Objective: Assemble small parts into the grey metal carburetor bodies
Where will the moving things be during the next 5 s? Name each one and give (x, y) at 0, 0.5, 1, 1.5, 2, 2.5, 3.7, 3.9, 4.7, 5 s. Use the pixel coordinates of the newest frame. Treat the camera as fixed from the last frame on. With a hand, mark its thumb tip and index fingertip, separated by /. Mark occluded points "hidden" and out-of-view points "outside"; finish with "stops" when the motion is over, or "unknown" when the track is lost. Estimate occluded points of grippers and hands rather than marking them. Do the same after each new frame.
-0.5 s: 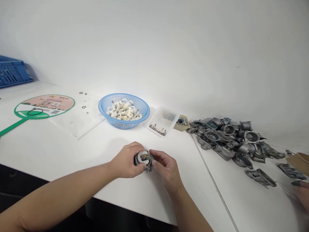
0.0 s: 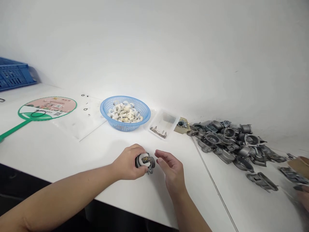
thin metal hinge pin: hidden hidden hidden hidden hidden hidden (161, 165) (155, 167) (152, 166) (152, 165)
right hand: (158, 157)/(157, 152) (165, 140)/(165, 137) (156, 129)/(156, 127) (154, 129)/(155, 127) (154, 129)/(155, 124) (154, 129)/(155, 126) (160, 168)/(160, 167) (155, 169)/(156, 166) (154, 166)/(154, 168) (153, 166)/(155, 167)

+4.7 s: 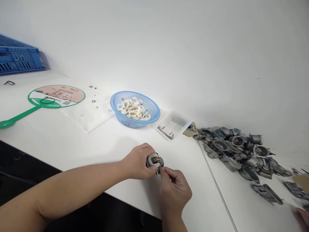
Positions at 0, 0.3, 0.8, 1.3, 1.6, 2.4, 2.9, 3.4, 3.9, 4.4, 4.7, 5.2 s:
right hand: (163, 168)/(163, 170) (162, 168)/(164, 169) (162, 168)/(162, 170) (162, 167)/(162, 171) (162, 167)/(162, 170) (160, 167)/(160, 169) (162, 173)/(160, 170) (162, 169)/(160, 172) (160, 171)/(159, 168) (159, 169)/(159, 157) stops

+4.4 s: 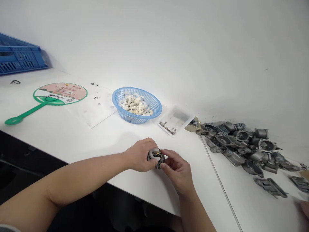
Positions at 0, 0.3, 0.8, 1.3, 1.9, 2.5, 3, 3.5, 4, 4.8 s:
left hand: (155, 162)/(159, 154) (156, 162)/(159, 154) (156, 163)/(159, 155) (157, 164)/(160, 156) (157, 164)/(160, 156) (156, 164)/(160, 155) (156, 164)/(160, 157) (155, 165)/(161, 156) (156, 170)/(161, 148) (156, 171)/(162, 147)
right hand: (162, 162)/(162, 151) (160, 163)/(160, 151) (160, 161)/(160, 152) (161, 160)/(163, 150) (161, 160)/(163, 151) (163, 164)/(168, 148) (158, 169)/(160, 150) (151, 173)/(153, 152) (150, 168)/(155, 161) (154, 171)/(158, 164)

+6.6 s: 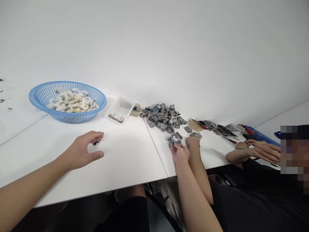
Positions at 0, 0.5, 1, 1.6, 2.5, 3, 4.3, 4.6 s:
small black cylindrical tool: (96, 142) (96, 143) (96, 144) (97, 144) (96, 142) (98, 137) (98, 135) (99, 133)
left hand: (102, 151)/(103, 135) (102, 151)/(103, 135) (102, 151)/(102, 136) (101, 147)/(101, 135) (95, 138)/(100, 134) (94, 140)/(100, 127) (93, 137)/(100, 130) (95, 135)/(99, 127)

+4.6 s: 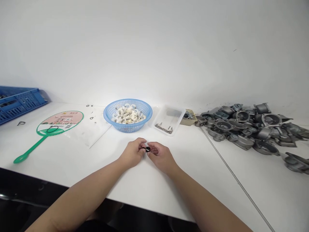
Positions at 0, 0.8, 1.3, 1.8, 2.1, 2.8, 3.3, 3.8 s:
left hand: (143, 150)/(146, 142) (144, 152)/(146, 144) (145, 152)/(147, 146) (145, 151)/(144, 145) (144, 151)/(142, 146) (146, 152)/(145, 143) (147, 151)/(148, 145) (148, 151)/(149, 149)

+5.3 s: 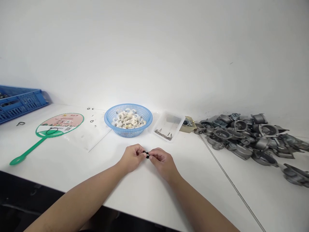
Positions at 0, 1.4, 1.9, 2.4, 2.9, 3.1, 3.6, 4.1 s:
small black cylindrical tool: (147, 155) (149, 150) (149, 151) (148, 148) (148, 149) (148, 150) (148, 151) (148, 154)
left hand: (146, 154)/(144, 155) (146, 145)/(143, 143) (149, 148)/(146, 145) (150, 150)/(147, 146) (151, 153)/(148, 148) (150, 153)/(148, 149) (150, 155)/(147, 150) (149, 157)/(148, 154)

